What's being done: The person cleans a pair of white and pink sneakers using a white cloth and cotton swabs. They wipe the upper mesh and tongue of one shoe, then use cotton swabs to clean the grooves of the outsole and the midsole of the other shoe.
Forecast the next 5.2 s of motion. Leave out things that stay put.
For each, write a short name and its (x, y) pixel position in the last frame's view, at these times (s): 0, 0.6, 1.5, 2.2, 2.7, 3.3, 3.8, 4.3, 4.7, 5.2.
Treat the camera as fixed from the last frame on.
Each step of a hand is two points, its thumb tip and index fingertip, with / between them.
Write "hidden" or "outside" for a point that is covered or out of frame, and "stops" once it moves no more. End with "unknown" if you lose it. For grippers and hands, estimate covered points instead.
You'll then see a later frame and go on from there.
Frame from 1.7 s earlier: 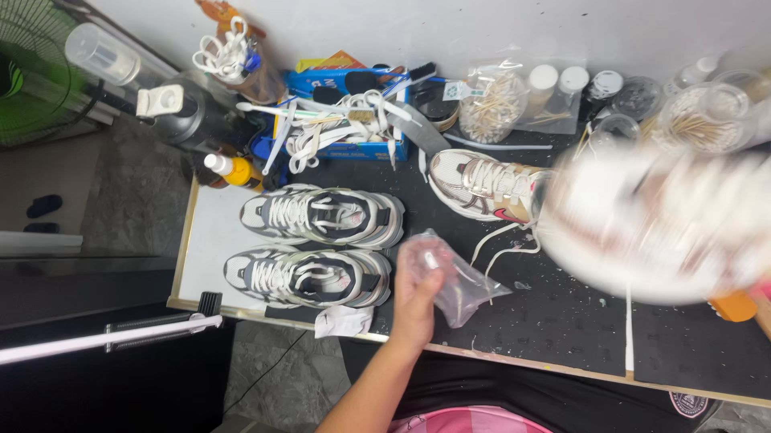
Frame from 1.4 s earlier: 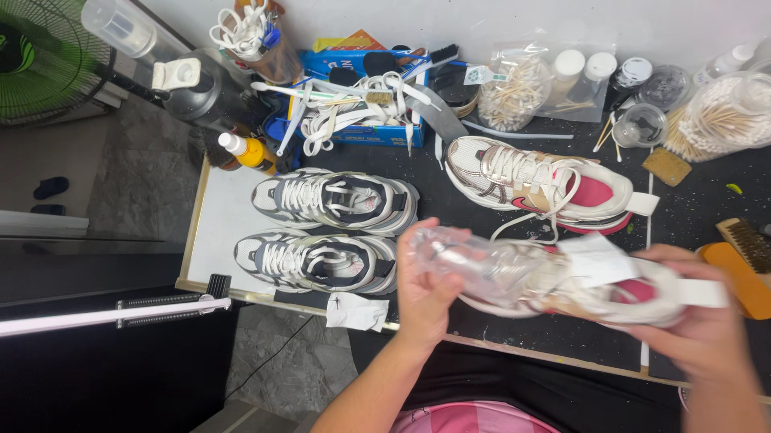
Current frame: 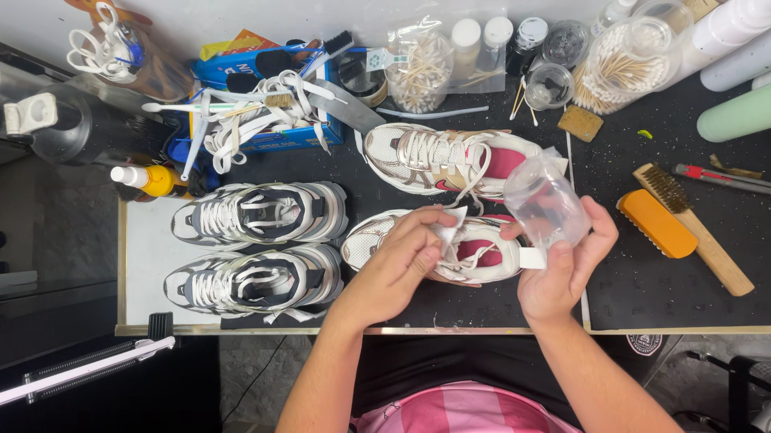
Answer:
white and pink sneaker with paper tag: (446, 249) (452, 245) (425, 242) (419, 242) (425, 237) (439, 236) (436, 235) (424, 244) (423, 245) (416, 243)
clear inflated plastic shoe filler: (546, 202) (558, 227) (552, 238) (495, 255) (487, 257) (490, 258) (478, 252) (457, 282) (461, 275) hidden
left hand: (435, 247)/(431, 258) (377, 206)/(335, 178) (488, 290)/(493, 255) (452, 251)/(433, 237) (454, 245)/(445, 224) (452, 235)/(434, 230) (454, 235)/(437, 223) (443, 251)/(429, 236) stops
right hand: (560, 243)/(581, 206) (559, 258)/(599, 195) (542, 265)/(555, 203) (493, 292)/(489, 237) (490, 289)/(472, 245) (502, 255)/(479, 230) (489, 250)/(468, 205) (454, 282)/(444, 228) (451, 269)/(459, 235) (456, 253)/(466, 232)

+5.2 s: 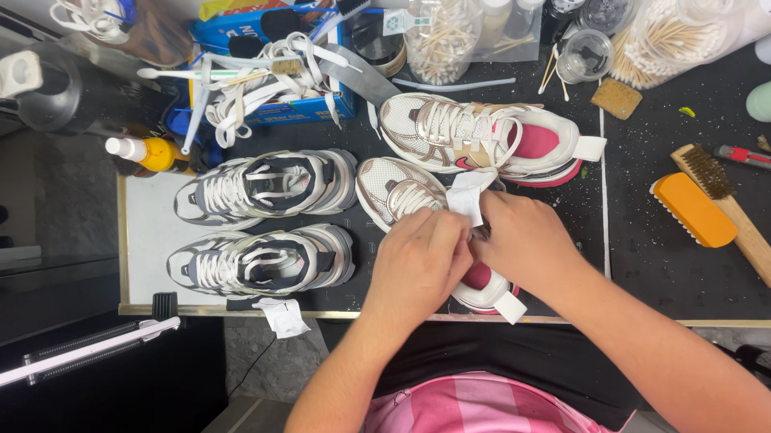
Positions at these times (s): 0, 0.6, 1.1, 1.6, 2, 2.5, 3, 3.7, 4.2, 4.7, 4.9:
white and pink sneaker with paper tag: (434, 229) (425, 231) (419, 231) (480, 248) (478, 247) (473, 247) (471, 250) (480, 249) (460, 251) (454, 250) (454, 247)
left hand: (465, 241)/(455, 227) (451, 257)/(442, 258) (401, 253)/(390, 235) (377, 212)/(404, 189) (356, 245)/(416, 201) (356, 246)/(419, 203) (380, 207)/(398, 196) (510, 267)/(480, 230) (499, 284)/(481, 259) (494, 288)/(486, 259) (482, 280)/(484, 261)
right hand: (475, 241)/(487, 218) (464, 235)/(459, 209) (459, 278)/(455, 236) (512, 288)/(516, 231) (517, 290)/(501, 220) (488, 271)/(472, 218) (555, 300)/(526, 254) (572, 266)/(561, 271) (506, 285)/(500, 241) (498, 269)/(496, 240) (501, 272)/(490, 241)

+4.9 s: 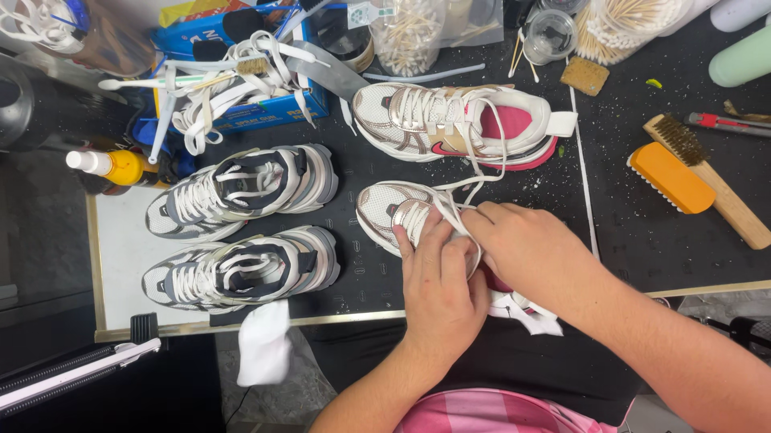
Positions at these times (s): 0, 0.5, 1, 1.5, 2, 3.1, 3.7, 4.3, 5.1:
white and pink sneaker with paper tag: (440, 237) (446, 237) (454, 237) (456, 235) (441, 233) (451, 256) (466, 246) (505, 161) (500, 140)
white and pink sneaker: (455, 125) (455, 125) (455, 125) (455, 125) (455, 125) (498, 156) (366, 256) (403, 210) (409, 213)
left hand: (470, 267)/(469, 245) (486, 289)/(478, 279) (497, 301)/(510, 277) (544, 351)/(501, 279) (481, 353)/(473, 315) (425, 312)/(401, 258) (384, 311)/(384, 271) (416, 253)/(405, 214) (386, 290)/(383, 273)
right hand: (487, 256)/(473, 226) (499, 272)/(464, 195) (549, 253)/(534, 218) (546, 287)/(525, 253) (499, 309)/(485, 286) (539, 258)/(587, 226) (493, 286)/(489, 210) (542, 185)/(543, 137) (480, 265)/(481, 250)

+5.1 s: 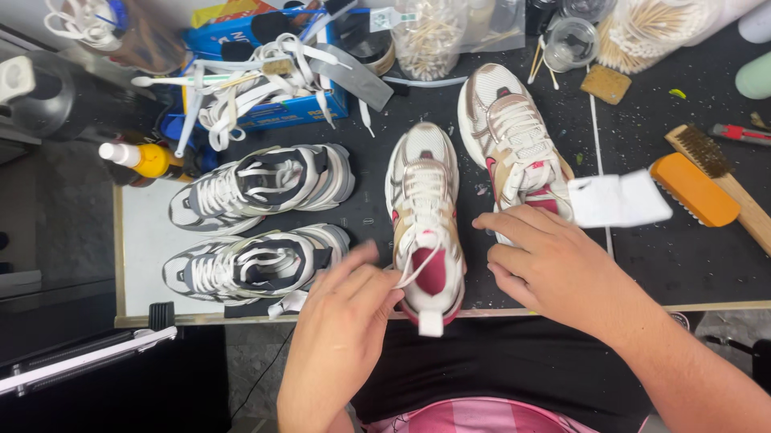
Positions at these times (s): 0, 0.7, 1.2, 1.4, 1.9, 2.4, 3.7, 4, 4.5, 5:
white and pink sneaker: (425, 219) (435, 208) (439, 211) (440, 207) (448, 201) (454, 206) outside outside hidden hidden
left hand: (401, 293)/(399, 276) (414, 261)/(407, 245) (384, 251)/(391, 224) (457, 267)/(448, 265) (444, 287)/(455, 262) (444, 297)/(462, 263) (443, 247)/(441, 245) (435, 243)/(433, 245) (428, 237)/(427, 240) (429, 248)/(428, 251)
right hand: (494, 273)/(496, 258) (450, 250)/(423, 234) (491, 264)/(483, 239) (497, 273)/(486, 259) (463, 317)/(456, 279) (514, 260)/(529, 195) outside outside unknown

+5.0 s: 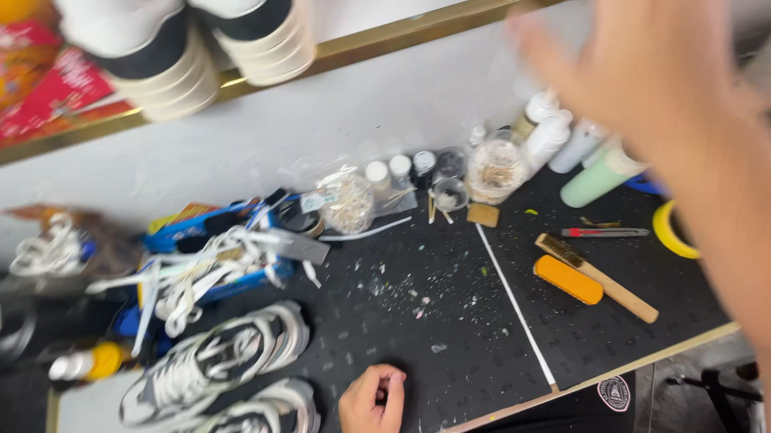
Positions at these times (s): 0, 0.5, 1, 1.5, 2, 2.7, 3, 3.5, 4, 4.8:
grey and white sneaker: (217, 363) (217, 363) (344, 294) (421, 250) (406, 273) (393, 334) (402, 332) (415, 349) (407, 355) (407, 361)
small clear plastic cup: (501, 153) (501, 153) (501, 153) (501, 153) (501, 153) (501, 153) (501, 153) (527, 152) (494, 166) (417, 234)
clear plastic bag with label: (361, 192) (361, 192) (361, 192) (361, 192) (361, 192) (361, 192) (361, 192) (361, 192) (361, 192) (381, 192)
left hand: (396, 373)/(397, 376) outside outside/(182, 404) outside/(170, 408) (379, 299)/(367, 248) (382, 275)/(412, 268) (406, 294)/(417, 276) (430, 306)/(445, 302) (428, 308)/(442, 307) (430, 311)/(443, 308)
right hand: (541, 72)/(558, 26) (317, 303)/(295, 272) (431, 291)/(433, 255) (491, 244)/(452, 254) (483, 266)/(453, 271) (475, 304)/(438, 277) (470, 276)/(470, 268) (518, 159)/(539, 116) (485, 186)/(497, 141) (417, 230)/(417, 201)

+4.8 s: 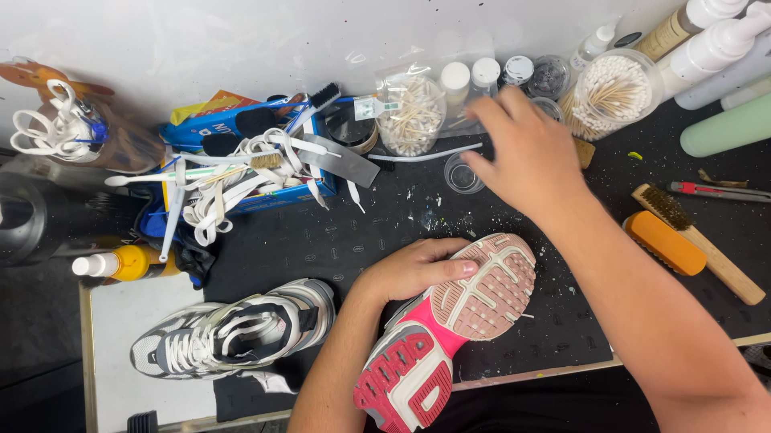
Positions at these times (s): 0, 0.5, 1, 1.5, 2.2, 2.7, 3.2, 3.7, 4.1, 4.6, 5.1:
grey and white sneaker: (443, 327) (443, 303) (408, 257) (367, 270) (386, 247) (419, 219) (422, 236) (430, 230) stops
clear plastic bag with label: (428, 106) (551, 183) outside hidden hidden hidden hidden hidden hidden hidden hidden
left hand: (471, 266)/(480, 258) (451, 253)/(469, 246) (366, 197)/(424, 172) (302, 213)/(367, 166) (311, 204)/(369, 164) (381, 219)/(406, 178) (360, 211)/(427, 173) (382, 216)/(441, 186) (389, 217)/(435, 182) (392, 212)/(433, 183) (385, 208)/(428, 185)
right hand: (467, 163)/(474, 124) (560, 180)/(555, 173) outside (611, 252)/(666, 178) (463, 309)/(447, 308) (481, 313)/(455, 273) (530, 319)/(515, 280) (513, 276)/(506, 254) (521, 286)/(517, 272) (500, 314)/(486, 298) (507, 349)/(491, 308)

